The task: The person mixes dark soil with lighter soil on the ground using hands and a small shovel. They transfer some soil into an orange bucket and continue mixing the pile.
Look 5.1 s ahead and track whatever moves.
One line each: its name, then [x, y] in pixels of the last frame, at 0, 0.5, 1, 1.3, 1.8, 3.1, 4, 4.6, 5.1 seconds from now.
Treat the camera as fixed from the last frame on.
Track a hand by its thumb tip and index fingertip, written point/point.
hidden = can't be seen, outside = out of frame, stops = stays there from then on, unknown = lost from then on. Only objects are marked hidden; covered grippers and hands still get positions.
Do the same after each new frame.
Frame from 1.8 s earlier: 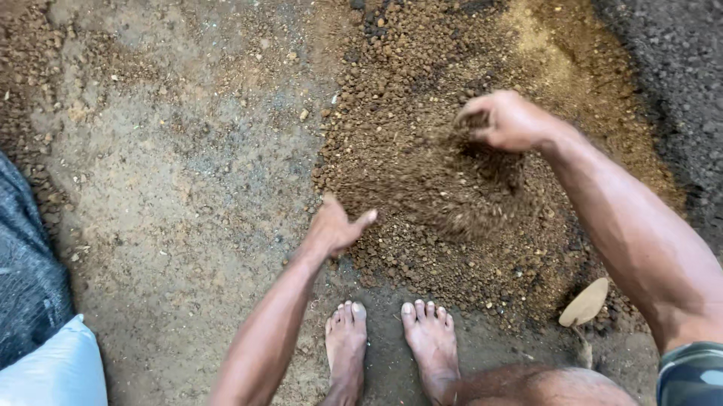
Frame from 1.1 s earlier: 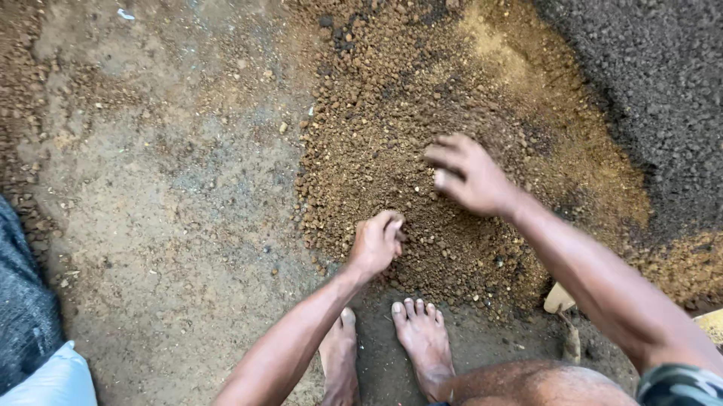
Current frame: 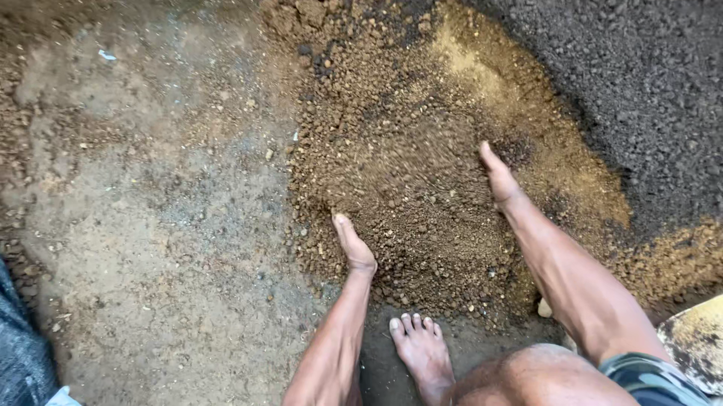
left hand: [339, 217]/[335, 210] [348, 159]/[362, 162] [323, 198]/[319, 187] [337, 179]/[348, 187] [308, 159]/[302, 146] [326, 201]/[346, 199] [284, 160]/[298, 152] [340, 166]/[354, 165] [361, 243]/[342, 233]
right hand: [486, 144]/[476, 147] [439, 129]/[429, 129] [445, 137]/[436, 140] [418, 132]/[407, 135] [428, 104]/[425, 105] [452, 128]/[425, 133] [435, 96]/[412, 105] [408, 122]/[392, 123] [453, 195]/[443, 191]

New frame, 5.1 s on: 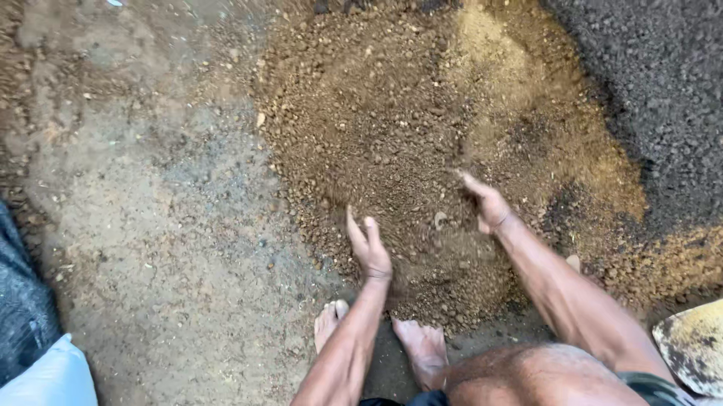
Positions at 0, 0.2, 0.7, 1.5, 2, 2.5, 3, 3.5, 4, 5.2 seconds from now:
left hand: [367, 219]/[347, 208] [388, 210]/[385, 211] [368, 114]/[369, 116] [398, 147]/[395, 169] [434, 223]/[416, 209] [426, 187]/[425, 191] [442, 225]/[432, 207] [390, 225]/[377, 217] [388, 264]/[382, 254] [364, 202]/[365, 199]
right hand: [464, 178]/[454, 172] [426, 194]/[420, 187] [424, 100]/[429, 99] [454, 106]/[446, 108] [450, 163]/[453, 155] [466, 170]/[471, 183] [488, 182]/[492, 185] [587, 200]/[556, 192] [522, 225]/[511, 224] [425, 175]/[418, 177]

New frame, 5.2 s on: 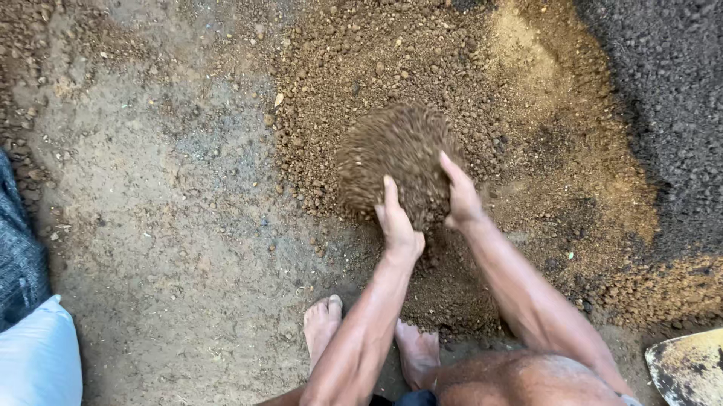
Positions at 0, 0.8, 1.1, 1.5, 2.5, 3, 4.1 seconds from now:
left hand: [385, 175]/[382, 174] [421, 99]/[398, 64] [423, 170]/[439, 144] [343, 63]/[346, 65] [366, 76]/[356, 94] [374, 73]/[361, 80] [389, 110]/[388, 108]
right hand: [446, 158]/[437, 160] [457, 77]/[447, 69] [459, 36]/[465, 50] [459, 57]/[457, 65] [420, 126]/[415, 130] [422, 109]/[427, 114] [481, 143]/[477, 148]

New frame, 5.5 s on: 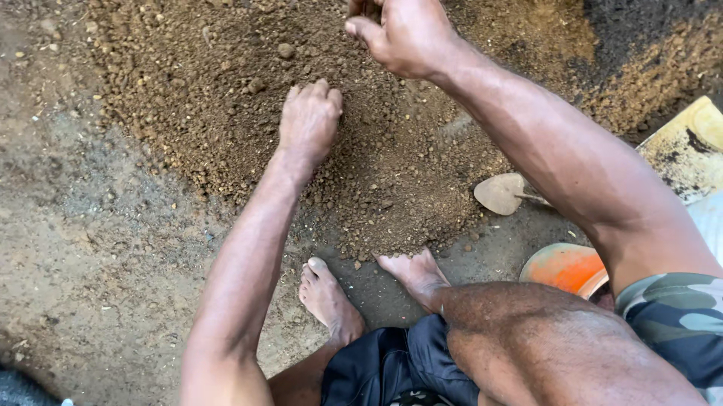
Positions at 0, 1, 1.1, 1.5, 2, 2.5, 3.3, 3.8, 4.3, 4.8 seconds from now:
small hand trowel: [516, 195] [546, 207] [585, 189] [687, 166] [571, 203] [622, 222] [547, 231] stops
left hand: [326, 102]/[330, 105] [435, 170]/[420, 166] [444, 160]/[423, 150] [516, 295]/[536, 286] [494, 250]/[507, 240] [437, 207]/[456, 191] [378, 180]/[377, 162] [406, 128]/[392, 96] [430, 140]/[434, 129] [346, 89]/[341, 114]
right hand: [351, 22]/[354, 17] [580, 230]/[583, 216] [610, 226]/[614, 211] [635, 193]/[652, 201] [528, 207]/[538, 211] [562, 213]/[592, 214] [386, 133]/[380, 99] [450, 42]/[445, 50] [470, 53]/[459, 49] [405, 86]/[404, 73]

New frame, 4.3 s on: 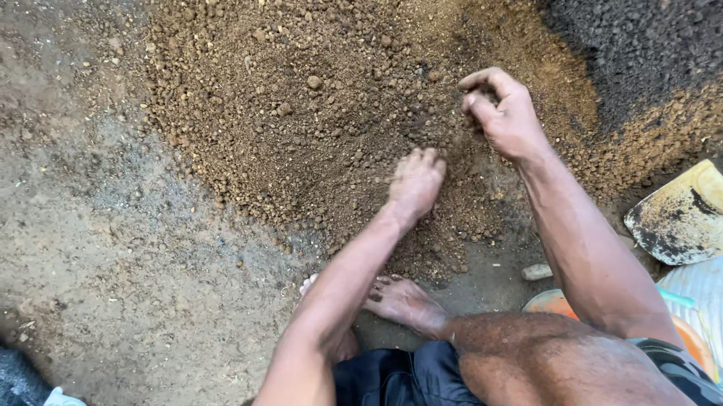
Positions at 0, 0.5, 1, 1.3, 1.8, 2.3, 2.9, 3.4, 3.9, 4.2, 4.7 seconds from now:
left hand: [432, 170]/[436, 161] [357, 119]/[350, 141] [384, 154]/[384, 132] [404, 160]/[399, 135] [403, 151]/[412, 145] [346, 118]/[334, 110] [281, 119]/[275, 104] [286, 108]/[282, 119] [309, 192]/[308, 186] [315, 167]/[317, 158] [448, 169]/[454, 142]
right hand: [470, 95]/[460, 91] [411, 120]/[411, 108] [412, 124]/[406, 117] [418, 123]/[417, 125] [445, 74]/[436, 75] [416, 73]/[418, 76] [392, 77]/[370, 63] [383, 82]/[381, 81] [402, 66]/[394, 68] [405, 42]/[385, 32] [397, 77]/[393, 69]

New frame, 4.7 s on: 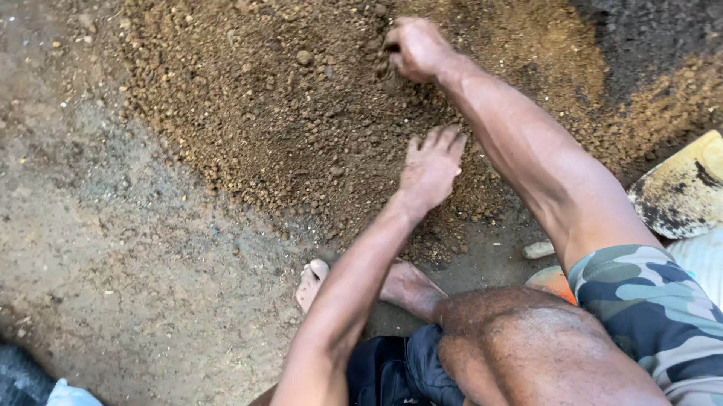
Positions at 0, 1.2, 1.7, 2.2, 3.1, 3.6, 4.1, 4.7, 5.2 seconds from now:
left hand: [451, 160]/[457, 130] [437, 193]/[423, 191] [427, 311]/[440, 291] [295, 175]/[285, 172] [224, 185]/[203, 176] [204, 182]/[243, 168] [145, 135]/[191, 121] [158, 142]/[190, 145] [135, 148]/[139, 142]
right hand: [396, 58]/[390, 48] [449, 107]/[422, 70] [464, 293]/[433, 279] [353, 146]/[382, 134] [318, 157]/[293, 135] [420, 67]/[396, 60] [303, 47]/[282, 48] [298, 44]/[310, 44] [265, 16]/[234, 7]

